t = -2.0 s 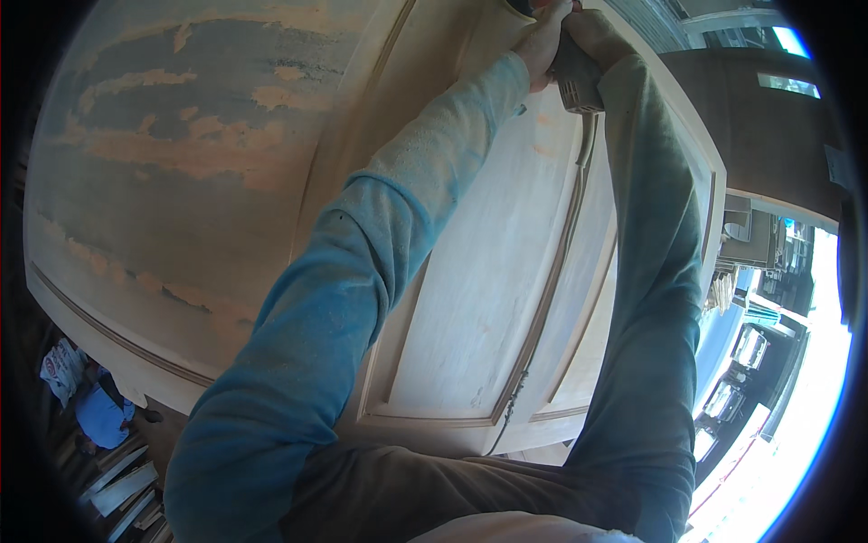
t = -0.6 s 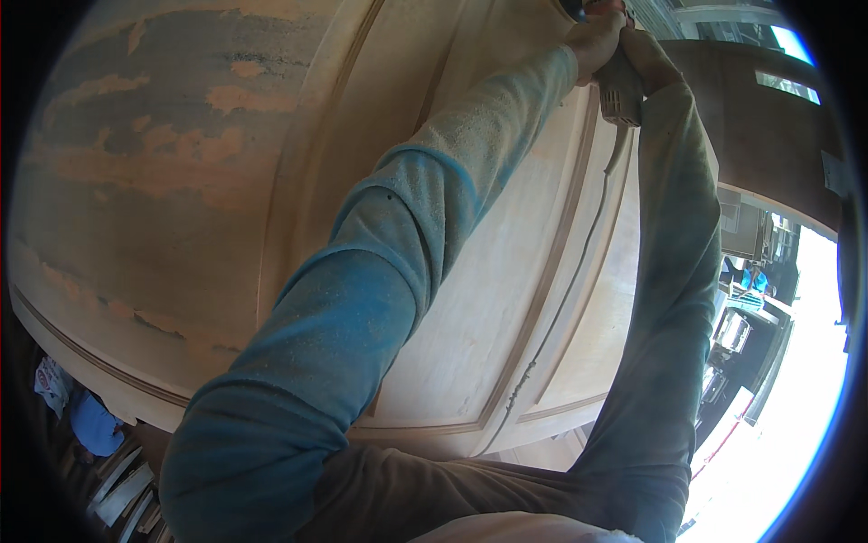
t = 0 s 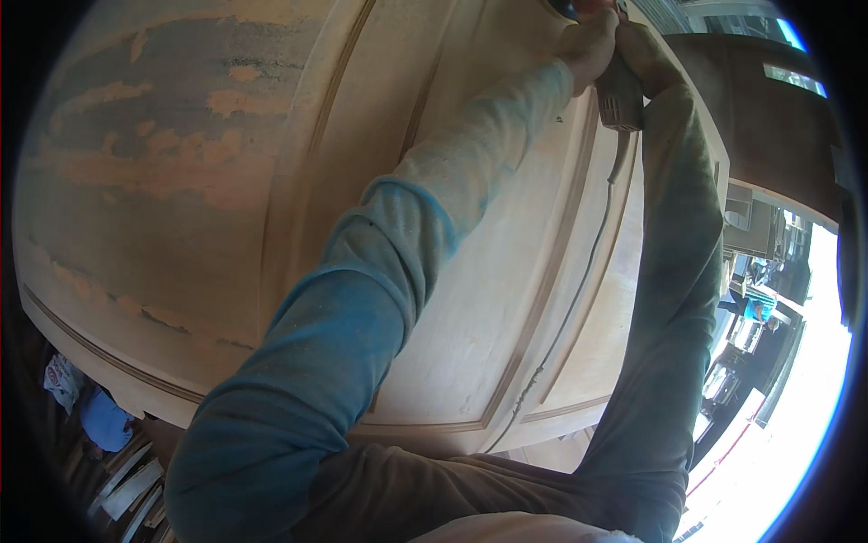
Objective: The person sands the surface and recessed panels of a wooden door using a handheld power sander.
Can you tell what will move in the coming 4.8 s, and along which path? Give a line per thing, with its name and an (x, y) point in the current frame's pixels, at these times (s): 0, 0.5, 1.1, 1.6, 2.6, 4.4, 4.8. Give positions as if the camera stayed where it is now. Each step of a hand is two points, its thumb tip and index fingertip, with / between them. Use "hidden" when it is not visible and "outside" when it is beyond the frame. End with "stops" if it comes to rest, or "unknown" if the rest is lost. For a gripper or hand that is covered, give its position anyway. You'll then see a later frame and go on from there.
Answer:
red and grey corded power sander: (606, 41) (599, 30) (600, 150) (564, 216) (615, 88) (589, 102) (631, 68)
left hand: (613, 15)/(613, 26) (591, 11)/(602, 25) (615, 164)/(611, 141) (585, 220)/(582, 194) (637, 104)/(628, 99) (597, 112)/(592, 84) (612, 43)/(612, 49)
right hand: (600, 24)/(593, 28) (587, 25)/(579, 23) (590, 175)/(586, 134) (562, 244)/(555, 183) (607, 115)/(600, 95) (586, 121)/(579, 92) (601, 54)/(594, 43)

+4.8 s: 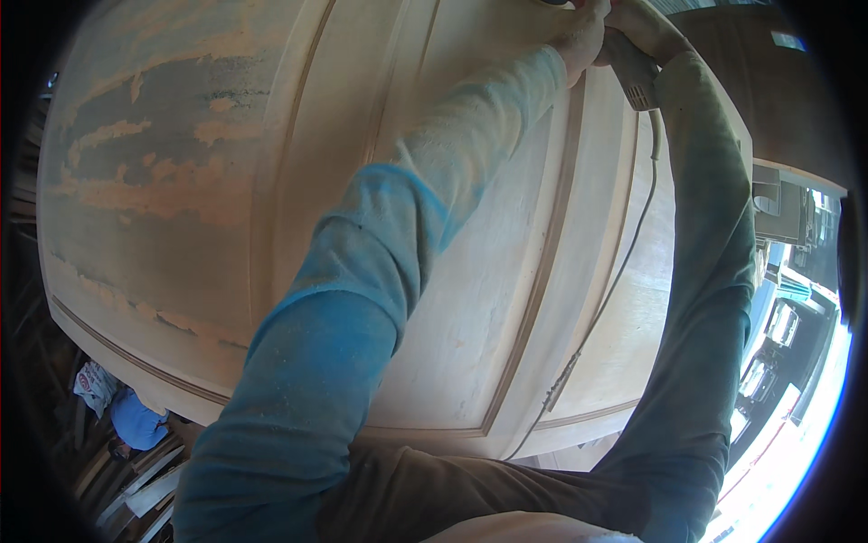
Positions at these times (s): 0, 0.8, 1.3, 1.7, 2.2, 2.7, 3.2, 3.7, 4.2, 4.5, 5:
red and grey corded power sander: (617, 41) (568, 9) (604, 4) (594, 8) (593, 74) (551, 257) (503, 359) (355, 462) (338, 410) (347, 280) (433, 7)
left hand: (589, 16)/(597, 24) outside (616, 1)/(621, 9) (618, 14)/(623, 23) (588, 33)/(589, 39) (583, 272)/(574, 242) (532, 386)/(535, 347) (388, 468)/(383, 437) (367, 422)/(380, 388) (359, 325)/(384, 275) (127, 232)/(109, 219)
right hand: (580, 29)/(575, 20) outside (592, 10)/(583, 6) (589, 35)/(578, 23) (564, 54)/(556, 40) (557, 292)/(552, 242) (507, 390)/(521, 350) (383, 481)/(364, 455) (369, 442)/(370, 405) (350, 329)/(377, 272) (421, 56)/(444, 45)

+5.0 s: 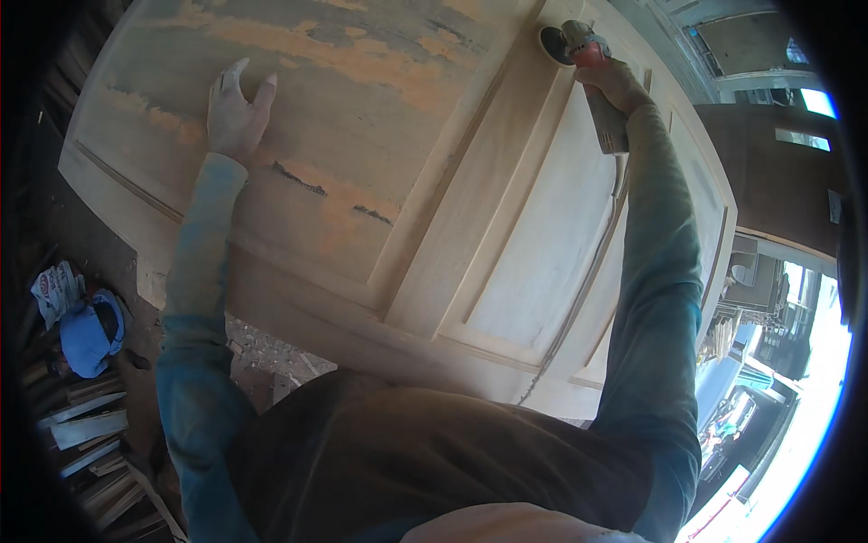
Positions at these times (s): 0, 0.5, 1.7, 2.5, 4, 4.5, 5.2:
red and grey corded power sander: (589, 57) (574, 38) (584, 38) (593, 68) (532, 208) (464, 313) (479, 407)
left hand: (271, 78)/(245, 61) (260, 63)/(233, 53) (255, 67)/(233, 55) (254, 67)/(231, 55) (267, 54)/(237, 37) (264, 48)/(243, 32) (217, 254)/(198, 225)
right hand: (575, 80)/(581, 80) (568, 60)/(565, 49) (579, 57)/(574, 44) (588, 84)/(584, 70) (527, 244)/(532, 208) (464, 339)/(483, 310) (457, 424)/(488, 418)

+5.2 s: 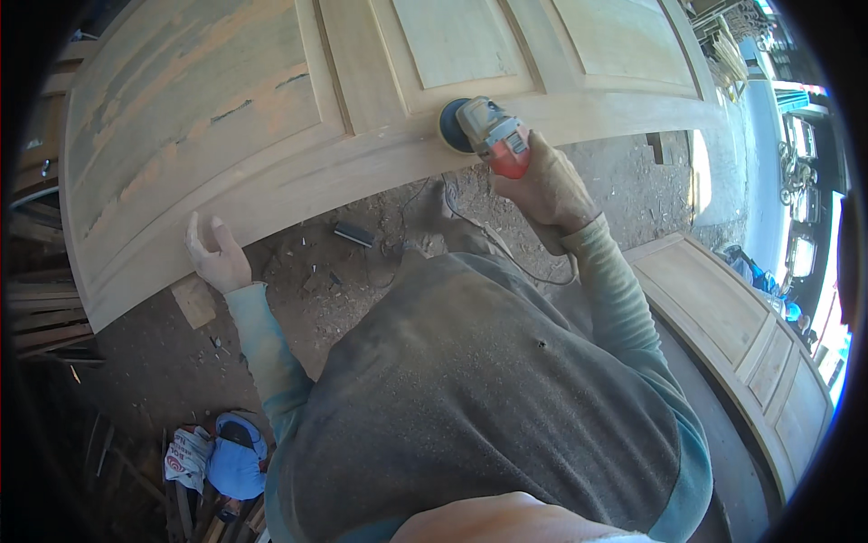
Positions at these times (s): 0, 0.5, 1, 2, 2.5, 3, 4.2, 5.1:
red and grey corded power sander: (506, 149) (666, 157) (431, 150) (276, 88) (297, 93) (261, 107) (249, 122) (246, 105)
left hand: (214, 216)/(192, 214) (240, 216)/(213, 206) (385, 213)/(385, 194) (276, 105)/(298, 88) (288, 103)/(319, 87) (257, 118)/(284, 101) (238, 143)/(272, 121) (236, 115)/(266, 98)
right hand: (501, 180)/(529, 159) (652, 159)/(651, 157) (419, 183)/(450, 148) (277, 121)/(311, 94) (277, 113)/(324, 92) (250, 134)/(302, 110) (240, 151)/(279, 128) (246, 124)/(280, 100)

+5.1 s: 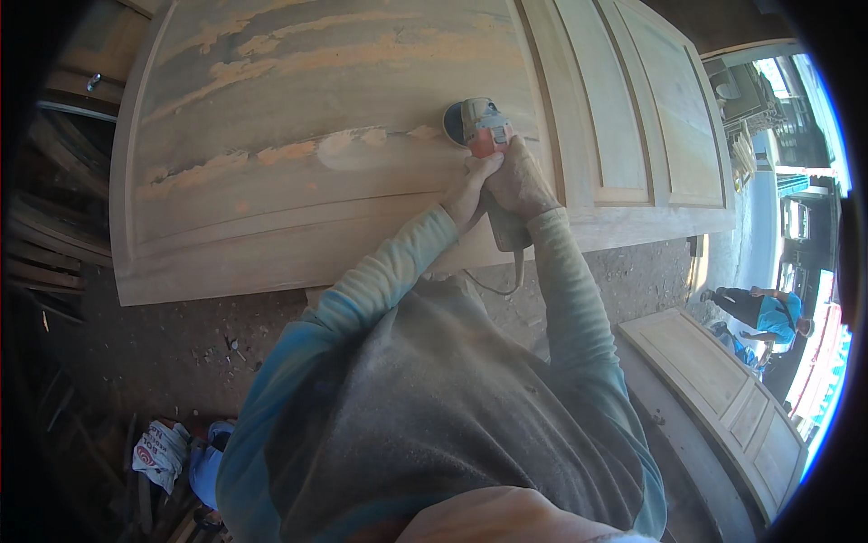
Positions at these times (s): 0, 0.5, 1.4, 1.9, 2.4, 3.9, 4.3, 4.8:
red and grey corded power sander: (488, 140) (456, 112) (424, 193) (428, 225) (431, 238) (445, 216) (452, 223) (448, 235)
left hand: (501, 151)/(513, 146) (467, 132)/(480, 124) (420, 202)/(443, 183) (407, 222)/(446, 200) (410, 229)/(456, 216) (468, 249)/(454, 218) (400, 245)/(398, 226) (308, 248)/(281, 212)
right hand: (483, 157)/(506, 148) (444, 137)/(471, 130) (438, 195)/(431, 202) (441, 236)/(432, 244) (440, 247)/(436, 251) (456, 204)/(443, 211) (462, 209)/(446, 200) (463, 226)/(443, 215)

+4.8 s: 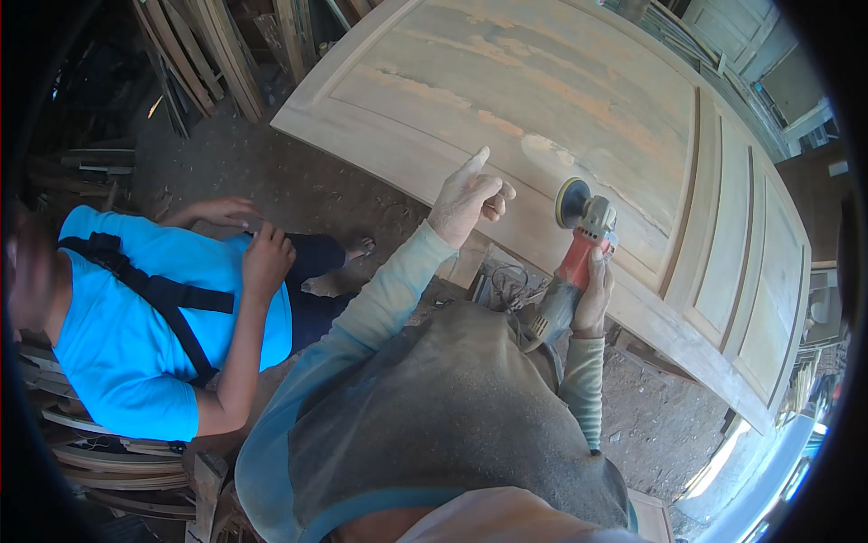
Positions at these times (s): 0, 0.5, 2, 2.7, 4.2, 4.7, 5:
red and grey corded power sander: (580, 255) (590, 239) (529, 258) (539, 263) (610, 254) (609, 252) (601, 250)
left hand: (496, 181)/(483, 153) (492, 177)/(479, 154) (538, 335)/(540, 301) (562, 321)/(551, 285) (614, 319)/(610, 290) (611, 320)/(610, 299) (600, 318)/(602, 301)
right hand: (598, 250)/(584, 241) (604, 235)/(587, 229) (549, 255)/(530, 246) (566, 253)/(532, 252) (630, 255)/(604, 246) (634, 247)/(604, 245) (617, 241)/(595, 247)

